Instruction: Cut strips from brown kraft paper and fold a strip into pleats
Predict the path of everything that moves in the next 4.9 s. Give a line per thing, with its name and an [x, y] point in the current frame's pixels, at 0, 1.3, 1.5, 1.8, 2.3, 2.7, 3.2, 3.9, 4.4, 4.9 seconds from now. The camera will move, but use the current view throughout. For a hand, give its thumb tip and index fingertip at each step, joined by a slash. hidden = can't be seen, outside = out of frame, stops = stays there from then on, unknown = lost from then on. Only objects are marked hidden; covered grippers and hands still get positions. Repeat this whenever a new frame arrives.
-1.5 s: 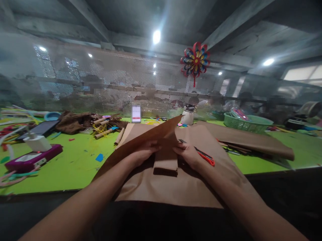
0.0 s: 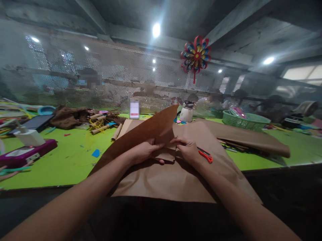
folded kraft paper strip: [168, 151] [169, 145] [169, 144] [169, 144] [164, 139] [165, 137] [166, 136] [167, 139] [160, 154] [163, 152]
left hand: [166, 145]/[168, 144] [166, 151]/[171, 155] [164, 147]/[170, 155] [164, 148]/[171, 151] [161, 140]/[168, 148] [161, 141]/[166, 146] [161, 141]/[166, 152] [162, 146]/[163, 157] [162, 140]/[166, 140] [165, 147]/[171, 146]
right hand: [178, 146]/[171, 144] [175, 142]/[173, 136] [175, 141]/[173, 136] [175, 141]/[173, 136] [171, 150]/[167, 140] [180, 140]/[180, 129] [171, 154]/[164, 150] [174, 155]/[168, 147] [170, 161]/[167, 166] [172, 159]/[165, 157]

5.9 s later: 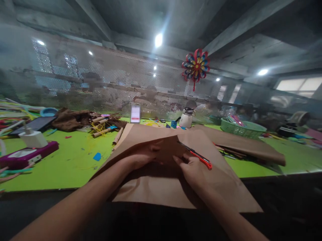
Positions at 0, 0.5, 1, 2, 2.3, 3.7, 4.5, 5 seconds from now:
folded kraft paper strip: [169, 152] [171, 151] [173, 148] [176, 151] [171, 152] [170, 146] [169, 148] [169, 146]
left hand: [166, 158]/[170, 158] [165, 151]/[174, 152] [174, 159]/[177, 156] [171, 156]/[176, 157] [164, 155]/[174, 153] unknown
right hand: [175, 157]/[172, 154] [177, 157]/[174, 157] [178, 154]/[175, 149] [181, 155]/[180, 159] [182, 160]/[178, 156] [173, 154]/[174, 157] stops

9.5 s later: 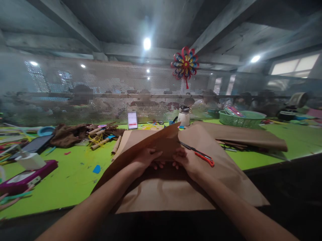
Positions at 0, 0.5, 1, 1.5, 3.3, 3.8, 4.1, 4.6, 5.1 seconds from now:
folded kraft paper strip: [167, 149] [167, 149] [168, 149] [168, 151] [181, 163] [178, 168] [177, 166] [178, 165] [179, 164]
red and black utility knife: [202, 156] [202, 156] [202, 156] [202, 156] hidden hidden [198, 159] [202, 159] [209, 169]
large kraft paper sheet: [143, 143] [143, 143] [143, 144] [144, 145] [150, 148] stops
left hand: [165, 152]/[164, 157] [164, 152]/[165, 155] [167, 159]/[166, 160] [170, 164]/[170, 165] [173, 172]/[179, 172] [170, 172]/[172, 173] [170, 171]/[171, 174] [172, 171]/[169, 177] [172, 171]/[169, 177]
right hand: [172, 157]/[175, 153] [171, 159]/[173, 154] [171, 159]/[175, 157] [168, 163]/[171, 155] [184, 170]/[184, 170] [200, 157]/[197, 154] [199, 162]/[199, 161] [204, 161]/[198, 157] [210, 171]/[201, 168]

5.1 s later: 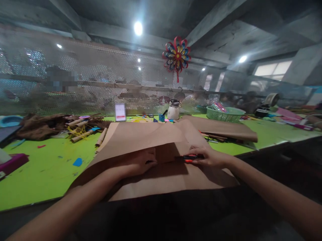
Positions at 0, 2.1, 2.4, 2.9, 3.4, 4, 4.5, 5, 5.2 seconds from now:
folded kraft paper strip: [165, 156] [173, 161] [172, 164] [170, 164] [170, 165] [171, 164] [170, 163] [167, 159] [166, 160]
red and black utility knife: [191, 159] [194, 170] [194, 171] [194, 173] [195, 179] [190, 176] [194, 180] [195, 173] [188, 173]
large kraft paper sheet: [139, 140] [137, 142] [139, 144] [141, 148] [139, 149] [140, 148] [139, 147] [136, 138] [134, 136]
left hand: [157, 162]/[154, 169] [164, 161]/[168, 163] [163, 171]/[175, 164] [174, 194]/[175, 165] [173, 194]/[175, 164] [172, 192]/[172, 158] [171, 186]/[172, 156] [155, 165]/[165, 160] [158, 163]/[163, 162]
right hand: [192, 161]/[185, 158] [195, 174]/[187, 170] [194, 174]/[188, 172] [195, 177]/[188, 172] [200, 185]/[189, 177] [191, 180]/[182, 173] [196, 186]/[184, 177] [195, 178]/[187, 172] [188, 176]/[180, 170]

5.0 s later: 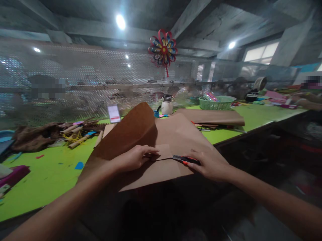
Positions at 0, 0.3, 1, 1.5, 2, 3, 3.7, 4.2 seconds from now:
folded kraft paper strip: [162, 152] [161, 153] [160, 154] [160, 154] [161, 153] [162, 153] [159, 147] [154, 142]
red and black utility knife: [187, 161] [181, 161] [177, 163] [177, 164] [174, 164] [189, 159] [163, 133] [163, 133]
left hand: [151, 159]/[161, 153] [154, 157]/[159, 155] [153, 159]/[159, 146] [153, 159]/[158, 149] [149, 163]/[159, 154] [144, 169]/[157, 153] [152, 151]/[153, 155] [146, 141]/[145, 148]
right hand: [188, 165]/[182, 161] [182, 164]/[175, 160] [178, 166]/[171, 162] [178, 168]/[171, 165] [175, 168]/[172, 169] [191, 162]/[183, 158] [167, 144]/[163, 143] unknown

